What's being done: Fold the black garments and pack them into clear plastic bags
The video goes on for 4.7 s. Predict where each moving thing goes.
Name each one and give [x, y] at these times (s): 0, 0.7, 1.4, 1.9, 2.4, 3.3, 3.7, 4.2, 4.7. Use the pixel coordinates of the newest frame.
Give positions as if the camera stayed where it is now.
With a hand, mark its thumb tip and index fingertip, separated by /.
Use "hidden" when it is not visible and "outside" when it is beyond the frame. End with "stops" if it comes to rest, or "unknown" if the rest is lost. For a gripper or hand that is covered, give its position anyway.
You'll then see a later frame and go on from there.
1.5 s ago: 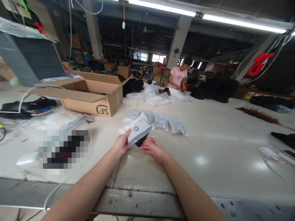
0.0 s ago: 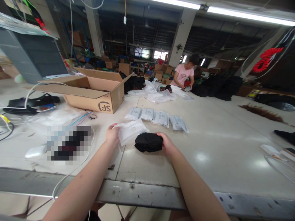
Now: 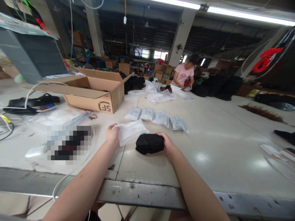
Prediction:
frosted plastic zip bag: [131, 131] [120, 134] [117, 135] [111, 132] stops
black garment: [150, 144] [148, 141] [150, 132] [147, 127] [149, 139] [154, 133] [150, 134] [154, 136] [151, 148]
left hand: [119, 128]/[117, 123] [133, 132]/[129, 131] [128, 131]/[126, 125] [136, 127]/[139, 127] [141, 134]/[140, 130] [131, 132]/[133, 125] [134, 130]/[129, 121] [130, 131]/[133, 127] [138, 134]/[138, 133]
right hand: [158, 134]/[154, 135] [156, 134]/[153, 134] [157, 131]/[157, 129] [154, 134]/[153, 126] [158, 130]/[162, 126] [186, 132]/[193, 129] [170, 132]/[174, 129] [176, 130]/[176, 133] [172, 133]/[174, 136]

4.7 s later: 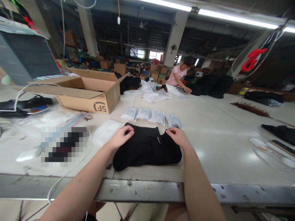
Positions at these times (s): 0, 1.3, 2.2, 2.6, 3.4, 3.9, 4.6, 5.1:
frosted plastic zip bag: [130, 114] [130, 114] [130, 114] [128, 113] [150, 129] [145, 130] [143, 131] [140, 130]
left hand: [134, 133]/[134, 132] [121, 127]/[117, 126] [117, 127]/[114, 128] [117, 126]/[114, 127] [117, 130]/[115, 131] [138, 136]/[142, 131] [139, 137]/[141, 137] [124, 125]/[124, 126]
right hand: [167, 131]/[169, 133] [145, 144]/[147, 134] [131, 122]/[132, 123] [127, 115]/[128, 115] [164, 129]/[165, 128] [145, 138]/[143, 136] [146, 138]/[142, 136] [155, 132]/[153, 130]

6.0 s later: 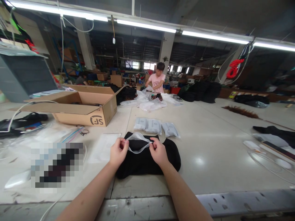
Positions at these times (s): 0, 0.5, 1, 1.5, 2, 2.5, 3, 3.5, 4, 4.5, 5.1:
frosted plastic zip bag: [139, 142] [136, 143] [144, 143] [135, 142] [107, 143] [107, 143] [108, 145] [107, 147] [108, 145] [105, 147] [105, 147]
black garment: [139, 145] [141, 150] [146, 149] [142, 151] [154, 138] [155, 141] [154, 141] [152, 143] [148, 140] [139, 143] [142, 149]
left hand: [127, 142]/[125, 143] [136, 150]/[135, 153] [131, 139]/[133, 135] [126, 142]/[128, 136] [100, 137]/[99, 130] [117, 140]/[113, 138] [114, 139]/[112, 135] [114, 139]/[111, 133] [117, 138]/[116, 139] [137, 141]/[137, 138] [136, 144]/[132, 138]
right hand: [152, 144]/[150, 140] [142, 153]/[139, 144] [150, 151]/[145, 143] [144, 154]/[141, 148] [161, 142]/[163, 142] [156, 146]/[156, 140] [156, 146]/[155, 140] [155, 147]/[154, 138] [147, 148]/[150, 137] [147, 148]/[141, 148] [151, 143]/[157, 137]

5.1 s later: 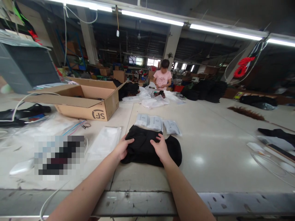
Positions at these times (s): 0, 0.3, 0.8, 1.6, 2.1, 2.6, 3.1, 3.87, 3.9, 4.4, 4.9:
black garment: [142, 144] [138, 141] [153, 137] [150, 141] [149, 150] [147, 152] [147, 151] [146, 151] [146, 150] [144, 153] [144, 153]
left hand: [136, 139]/[133, 134] [136, 137]/[136, 133] [134, 136]/[130, 125] [132, 134]/[133, 133] [120, 128]/[123, 133] [129, 134]/[128, 136] [129, 135]/[128, 128] [139, 150]/[138, 144] [139, 148]/[137, 144] [122, 135]/[122, 138] [121, 138]/[117, 138]
right hand: [152, 140]/[158, 134] [137, 153]/[139, 141] [175, 138]/[180, 134] [173, 137]/[173, 136] [178, 133]/[178, 139] [170, 143]/[172, 147] [174, 139]/[176, 138] [147, 151]/[150, 141] [146, 152]/[150, 142] [146, 140]/[146, 136] [147, 126]/[148, 125]

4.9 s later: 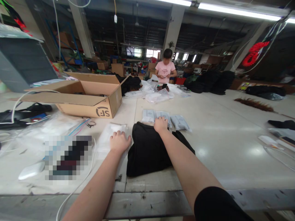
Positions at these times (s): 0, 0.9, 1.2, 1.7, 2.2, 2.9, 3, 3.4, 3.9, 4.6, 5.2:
frosted plastic zip bag: [148, 116] [145, 130] [146, 129] [146, 129] [148, 131] [147, 131] [147, 133] [146, 134] [146, 134] [151, 135] [152, 133]
black garment: hidden hidden hidden hidden hidden [148, 134] [148, 135] [146, 136] [147, 136] [149, 141] [153, 141]
left hand: [129, 136]/[124, 136] [126, 133]/[123, 132] [146, 143]/[149, 139] [146, 141]/[149, 142] [141, 138]/[143, 140] [135, 133]/[134, 135] [138, 135]/[136, 135] [135, 134]/[133, 137] [134, 132]/[133, 136] [147, 144]/[145, 147] [144, 138]/[139, 130]
right hand: [155, 123]/[156, 121] [154, 139]/[153, 139] [153, 140]/[148, 139] [152, 141]/[146, 139] [159, 135]/[156, 133] [164, 133]/[161, 132] [164, 133]/[161, 132] [161, 135]/[160, 135] [162, 133]/[162, 137] [149, 144]/[146, 137] [154, 141]/[152, 136]

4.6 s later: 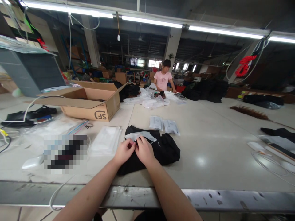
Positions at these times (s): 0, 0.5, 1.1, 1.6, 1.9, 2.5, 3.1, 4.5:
frosted plastic zip bag: [141, 136] [142, 135] [133, 137] [121, 135] [113, 135] [109, 140] [105, 141] [106, 139]
left hand: [135, 143]/[133, 146] [132, 137]/[130, 132] [124, 133]/[126, 132] [113, 134]/[114, 129] [106, 134]/[104, 128] [119, 140]/[117, 133] [114, 138]/[106, 135] [117, 138]/[110, 133]
right hand: [137, 144]/[135, 138] [143, 142]/[141, 137] [137, 146]/[133, 142] [149, 147]/[147, 143] [154, 144]/[151, 139] [151, 144]/[147, 138] [150, 144]/[146, 139] [150, 141]/[148, 137]

